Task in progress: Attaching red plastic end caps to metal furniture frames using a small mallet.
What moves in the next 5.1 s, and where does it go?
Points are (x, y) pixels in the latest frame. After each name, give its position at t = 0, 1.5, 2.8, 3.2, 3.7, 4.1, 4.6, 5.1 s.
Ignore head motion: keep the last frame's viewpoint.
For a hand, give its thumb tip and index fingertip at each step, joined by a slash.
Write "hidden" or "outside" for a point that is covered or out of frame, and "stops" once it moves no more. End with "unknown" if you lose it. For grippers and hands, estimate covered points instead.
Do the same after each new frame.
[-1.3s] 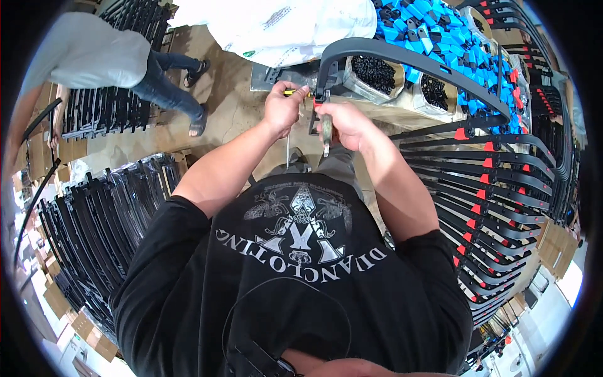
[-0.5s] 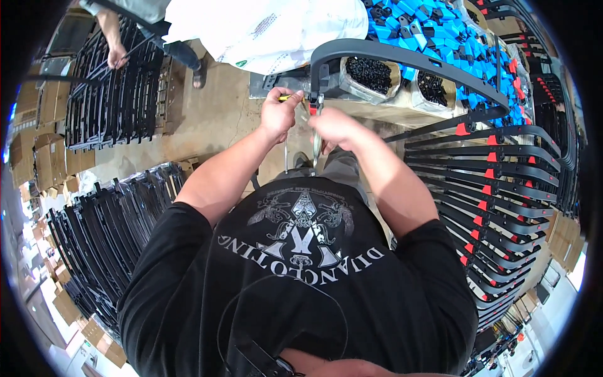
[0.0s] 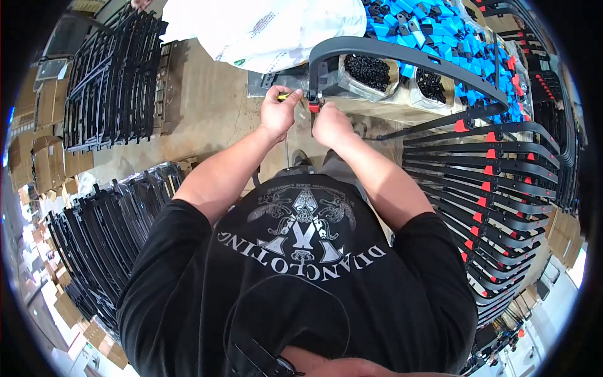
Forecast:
metal ratchet wrench: (321, 106) (320, 124) (346, 120) (396, 167) (433, 169) (449, 130) (438, 137) (453, 140)
yellow and black T-handle hex key: (285, 98) (285, 99) (284, 99) (268, 104) (433, 139) (468, 146) (479, 132) (465, 120)
left hand: (297, 92)/(290, 94) (298, 91)/(291, 94) (307, 104)/(296, 106) (293, 104)/(285, 107) (432, 152)/(425, 146) (455, 140)/(449, 138) (454, 129)/(441, 112) (466, 132)/(455, 119)
right hand: (317, 113)/(324, 115) (306, 125)/(316, 126) (336, 129)/(338, 122) (388, 168)/(388, 164) (441, 152)/(429, 140) (469, 144)/(458, 135) (479, 129)/(474, 127) (471, 115)/(463, 117)

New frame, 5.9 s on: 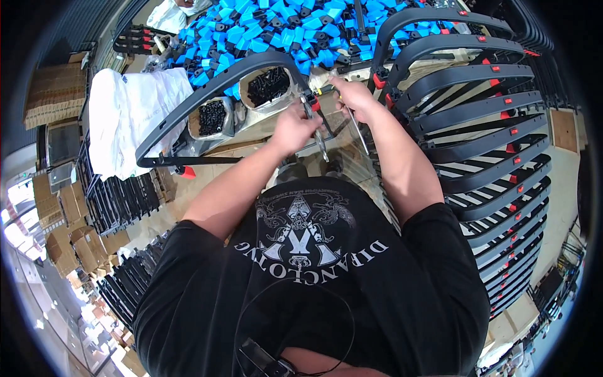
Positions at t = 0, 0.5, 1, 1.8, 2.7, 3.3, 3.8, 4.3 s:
metal ratchet wrench: (316, 129) (309, 112) (310, 110) (318, 119) (317, 126) (319, 130) (312, 112) (247, 129)
yellow and black T-handle hex key: (339, 94) (335, 88) (342, 85) (344, 85) (344, 84) (343, 84) (341, 87) (352, 76)
left hand: (319, 115)/(317, 112) (323, 122)/(326, 125) (318, 108)/(322, 113) (323, 120)/(322, 124) (328, 122)/(322, 126) (328, 122)/(325, 128) (328, 122)/(313, 116) (260, 137)/(253, 129)
right hand: (334, 79)/(335, 90) (337, 81)/(337, 95) (336, 80)/(338, 94) (332, 82)/(340, 98) (334, 82)/(342, 99) (332, 82)/(340, 93) (334, 110)/(344, 112) (345, 78)/(344, 81)

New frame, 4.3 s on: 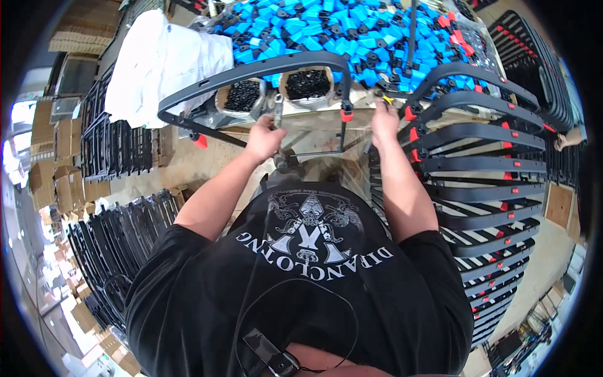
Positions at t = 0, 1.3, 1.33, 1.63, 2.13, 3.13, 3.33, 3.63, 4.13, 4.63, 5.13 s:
black U-shaped metal frame with red hinges: (254, 70) (252, 77) (253, 77) (251, 88) (234, 89) (273, 94) (277, 98) (262, 100) (247, 93) (267, 92) (207, 86)
metal ratchet wrench: (278, 119) (237, 109) stops
yellow and black T-handle hex key: (385, 100) (256, 110) stops
left hand: (284, 131)/(277, 121) (212, 130)/(204, 130) (212, 130)/(204, 130) (212, 138)/(210, 140) (209, 136)/(206, 142) (218, 140)/(212, 132) (220, 139)/(216, 134) (219, 140)/(215, 135) (220, 139)/(212, 135) (215, 147)/(208, 137) (130, 101)/(131, 100)
right hand: (377, 100)/(375, 102) (348, 116)/(366, 120) (349, 113)/(367, 117) (353, 121)/(367, 123) (355, 113)/(349, 117) (353, 131)/(361, 133) (351, 123)/(359, 123) (346, 127)/(353, 116) (342, 116)/(358, 105) (238, 17)/(247, 8) (251, 42)/(261, 39)

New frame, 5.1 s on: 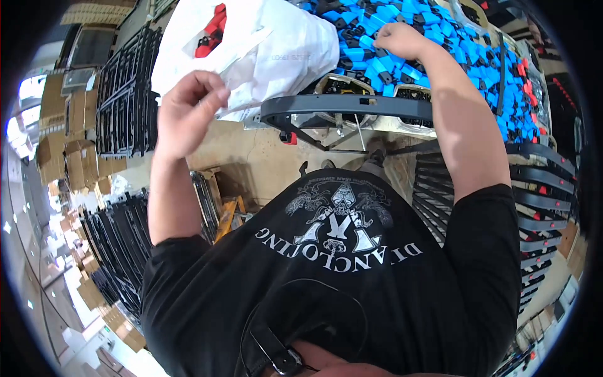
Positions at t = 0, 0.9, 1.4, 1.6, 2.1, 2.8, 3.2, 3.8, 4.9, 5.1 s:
small red and black plastic part: hidden hidden hidden hidden hidden hidden hidden hidden (236, 124) (244, 150)
left hand: (225, 92)/(224, 89) (279, 4)/(276, 3) (284, 9)/(280, 6) (284, 4)/(278, 1) (287, 13)/(281, 9) (298, 16)/(292, 12) (292, 15)/(286, 12) (285, 15)/(283, 12) (257, 143)/(258, 130) (256, 159)/(256, 152)
right hand: (374, 46)/(381, 44) (375, 50)/(377, 46) (373, 57)/(378, 53) (374, 57)/(378, 52) (371, 57)/(377, 53) (378, 59)/(383, 57) (372, 59)/(378, 56) (371, 59)/(374, 58) (377, 47)/(378, 44) (375, 44)/(378, 40)

